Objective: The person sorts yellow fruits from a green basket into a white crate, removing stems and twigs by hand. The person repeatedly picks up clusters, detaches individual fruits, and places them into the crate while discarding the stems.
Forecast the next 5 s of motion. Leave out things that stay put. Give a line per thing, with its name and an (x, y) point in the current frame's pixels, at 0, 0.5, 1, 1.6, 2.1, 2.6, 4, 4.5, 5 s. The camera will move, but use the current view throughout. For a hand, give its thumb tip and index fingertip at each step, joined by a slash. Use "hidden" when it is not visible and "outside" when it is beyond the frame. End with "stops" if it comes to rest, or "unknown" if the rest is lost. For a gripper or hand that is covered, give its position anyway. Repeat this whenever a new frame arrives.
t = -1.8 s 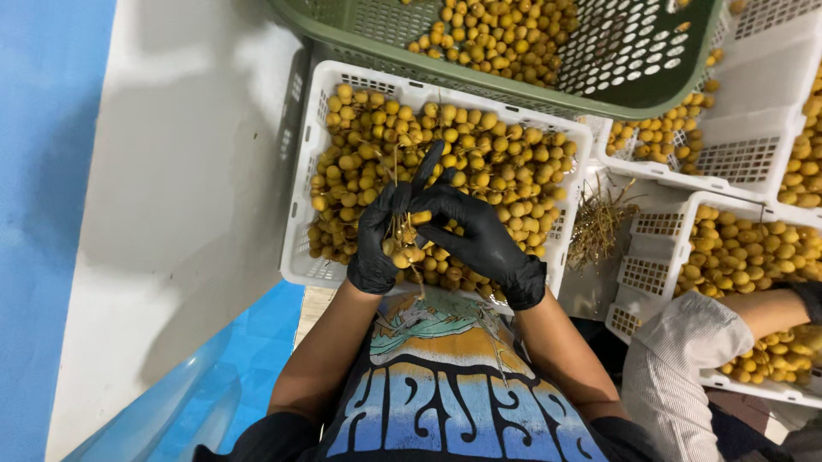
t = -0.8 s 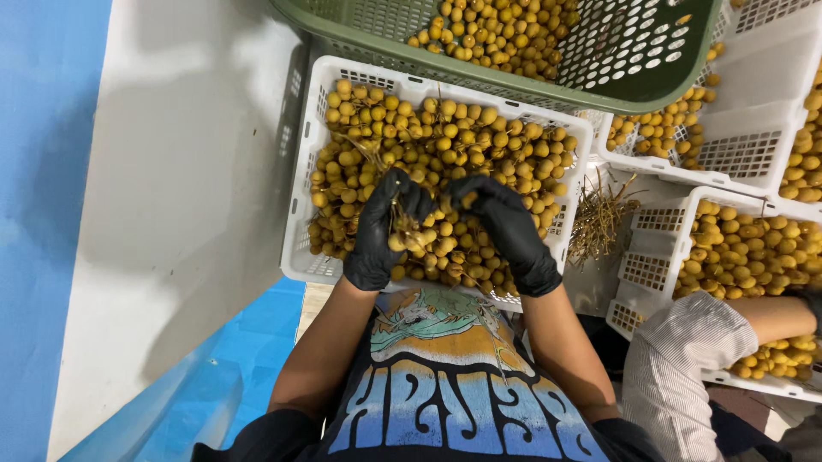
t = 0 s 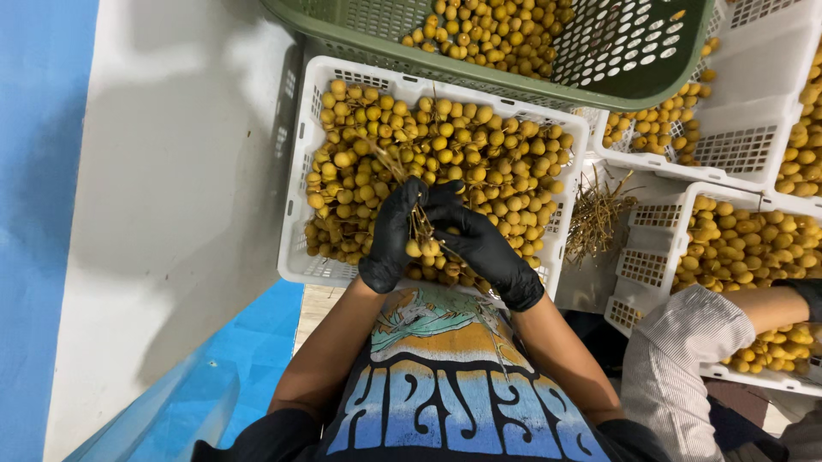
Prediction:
longan stem bundle: (414, 208) (409, 207) (388, 201) (391, 203) (389, 191) (392, 193) (370, 198) (540, 224) hidden
left hand: (408, 187)/(428, 199) (394, 186)/(414, 187) (368, 172)/(389, 180) (372, 171)/(390, 178) (377, 175)/(393, 173) (382, 186)/(401, 186) (378, 185)/(385, 179) (552, 255)/(548, 221) (341, 185)/(329, 162)
right hand: (434, 239)/(425, 222) (437, 231)/(436, 199) (427, 236)/(421, 216) (426, 225)/(423, 205) (432, 217)/(424, 209) (425, 228)/(426, 208) (566, 62)/(600, 7) (536, 252)/(534, 232) (611, 209)/(631, 196)

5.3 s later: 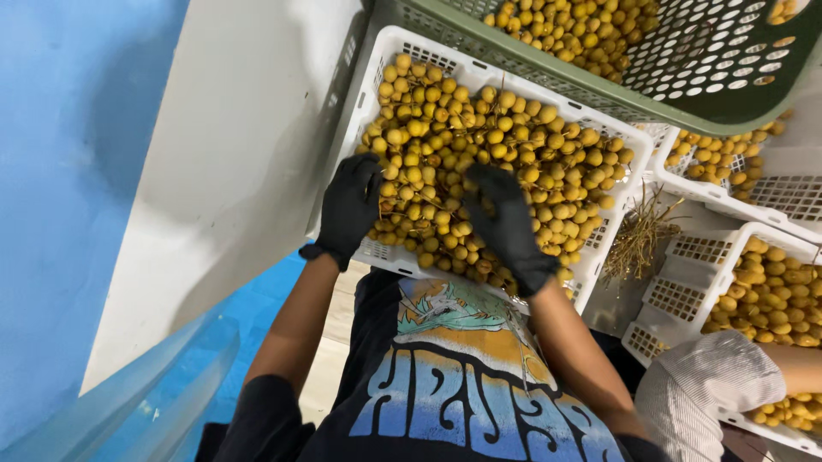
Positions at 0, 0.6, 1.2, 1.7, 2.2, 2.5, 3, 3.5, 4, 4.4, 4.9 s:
small longan sprig: hidden hidden (461, 158) (491, 167) (480, 186) (481, 192) (476, 203) (476, 205) (462, 197) stops
left hand: (379, 177)/(376, 170) (362, 184)/(364, 187) (385, 186)/(374, 166) (471, 206)/(467, 168) (472, 214)/(480, 212) (470, 209)/(474, 216) (466, 206)/(467, 224) (466, 197)/(469, 213) (449, 176)/(461, 183) (452, 174)/(463, 188) (470, 193)/(484, 171)
right hand: (469, 197)/(473, 174) (383, 161)/(390, 155) (468, 177)/(464, 162) (495, 186)/(487, 170) (511, 197)/(523, 170) (496, 202)/(495, 173) (523, 192)/(497, 177) (503, 205)/(490, 180) (492, 216)/(486, 193) (471, 208)/(482, 203) (510, 193)/(496, 188)

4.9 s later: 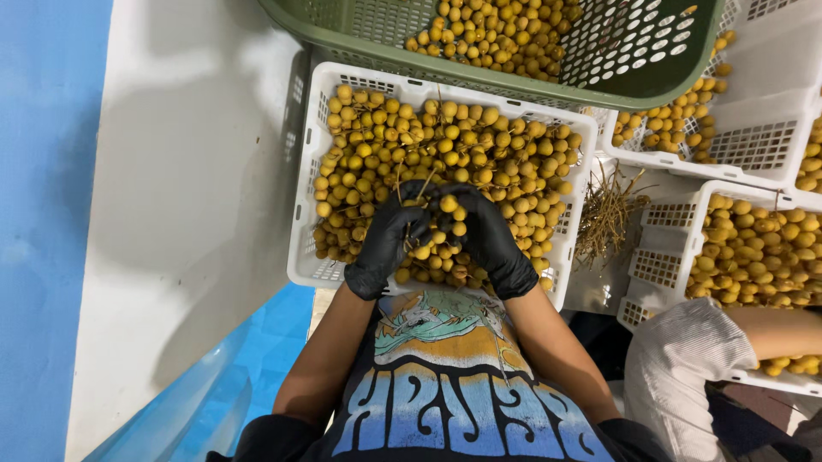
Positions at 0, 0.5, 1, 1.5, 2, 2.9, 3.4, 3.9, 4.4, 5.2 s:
small longan sprig: (416, 208) (420, 225) (437, 205) (423, 197) (397, 199) (414, 195) (440, 208) (412, 203) (391, 199) (509, 209)
left hand: (421, 207)/(432, 183) (415, 219)/(433, 203) (430, 212)/(438, 225) (419, 206)/(426, 224) (386, 191)/(399, 199) (415, 201)/(414, 193) (436, 215)/(433, 210) (407, 201)/(416, 208) (404, 211)/(410, 217) (520, 231)/(525, 205)
right hand: (461, 200)/(447, 197) (428, 233)/(424, 213) (440, 224)/(436, 191) (457, 198)/(458, 194) (436, 230)/(428, 209) (424, 232)/(422, 207) (441, 230)/(438, 214) (440, 228)/(431, 214) (591, 16)/(577, 2) (520, 213)/(515, 198)

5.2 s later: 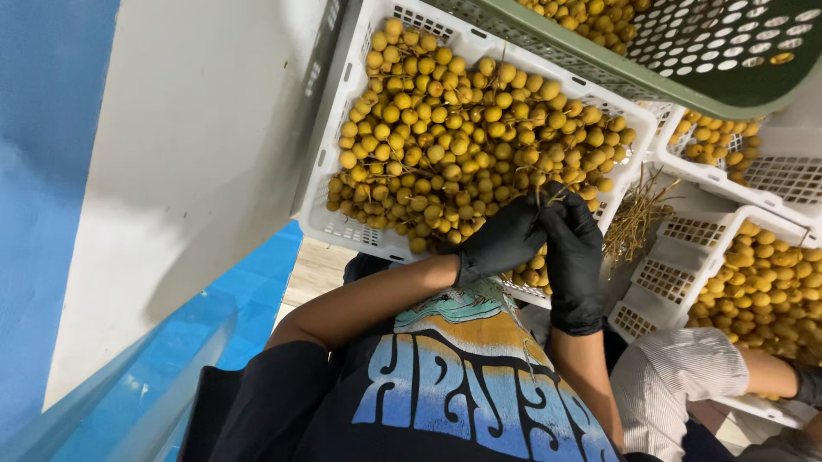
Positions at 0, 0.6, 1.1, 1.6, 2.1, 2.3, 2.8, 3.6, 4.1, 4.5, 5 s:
large longan cluster: hidden hidden hidden (437, 134) (456, 162) (461, 178) (457, 191) (456, 193) (450, 193) (447, 193) (440, 200)
left hand: (551, 228)/(563, 202) (404, 179)/(417, 167) (420, 179)/(427, 168) (427, 168)/(427, 149) (435, 173)/(448, 163) (434, 188)/(452, 178) (446, 181)/(442, 190) (431, 168)/(430, 188) (424, 163)/(415, 189) (427, 174)/(433, 189) (396, 151)/(398, 187)
right hand: (556, 210)/(554, 192) (665, 202)/(711, 177) (550, 180)/(565, 157) (498, 191)/(501, 169) (502, 189)/(518, 148) (506, 193)/(528, 140) (492, 165)/(480, 148) (512, 179)/(485, 162) (519, 170)/(495, 154) (467, 191)/(474, 176) (650, 77)/(651, 34)

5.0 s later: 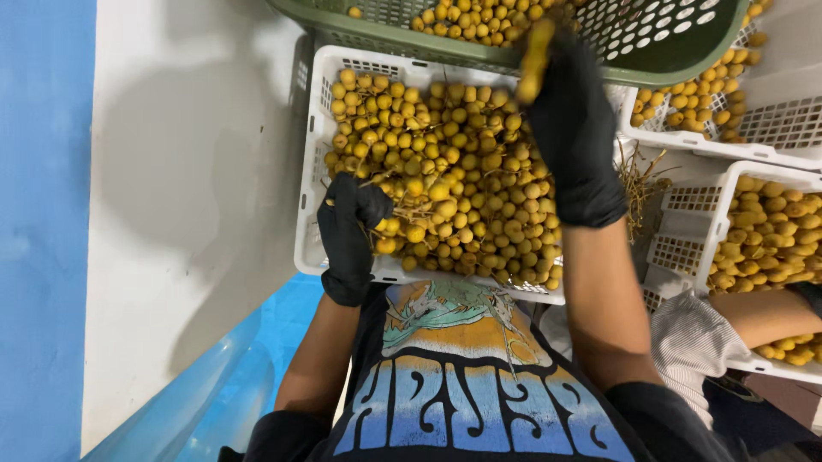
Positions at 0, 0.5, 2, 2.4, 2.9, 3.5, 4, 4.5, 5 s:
large longan cluster: (396, 216) (393, 221) (403, 218) (399, 218) (401, 219) (397, 220) (401, 238) (389, 220) (394, 211)
left hand: (345, 181)/(355, 212) (332, 181)/(341, 210) (347, 188)/(362, 211) (357, 210)/(369, 204) (319, 181)/(330, 213) (336, 193)/(348, 217) (339, 188)/(344, 219) (338, 186)/(345, 217) (319, 175)/(335, 205)
right hand: (549, 67)/(547, 29) (420, 212)/(400, 185) (451, 202)/(437, 195) (445, 180)/(451, 178) (457, 212)/(440, 191) (446, 207)/(448, 199) (444, 239)/(422, 228) (424, 228)/(430, 217) outside

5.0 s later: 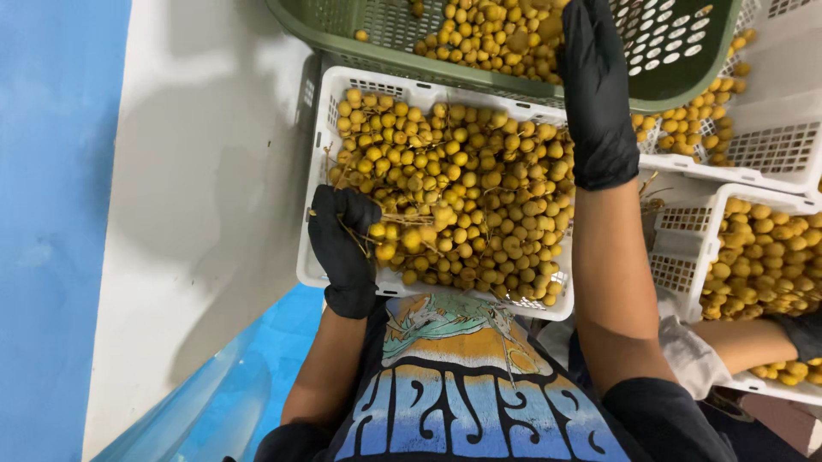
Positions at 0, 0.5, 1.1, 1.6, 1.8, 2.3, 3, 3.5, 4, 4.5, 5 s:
large longan cluster: (396, 226) (393, 247) (389, 268) (398, 260) (402, 256) (392, 248) (393, 249) (396, 241) (389, 236) (388, 256) (393, 252)
left hand: (325, 190)/(339, 219) (318, 196)/(332, 223) (320, 203)/(330, 223) (345, 197)/(348, 225) (355, 200)/(361, 226) (328, 189)/(336, 214) (331, 195)/(342, 220) (340, 202)/(352, 226) (314, 185)/(325, 215) (324, 192)/(329, 220) (341, 187)/(343, 217)
right hand: (580, 17)/outside (434, 207)/(407, 191) (428, 250)/(409, 234) (428, 218)/(428, 206) (429, 208)/(441, 205) (523, 91)/(537, 51) (435, 266)/(418, 233) (438, 232)/(442, 213) (578, 91)/(612, 46) (415, 248)/(392, 220) (419, 246)/(403, 225)

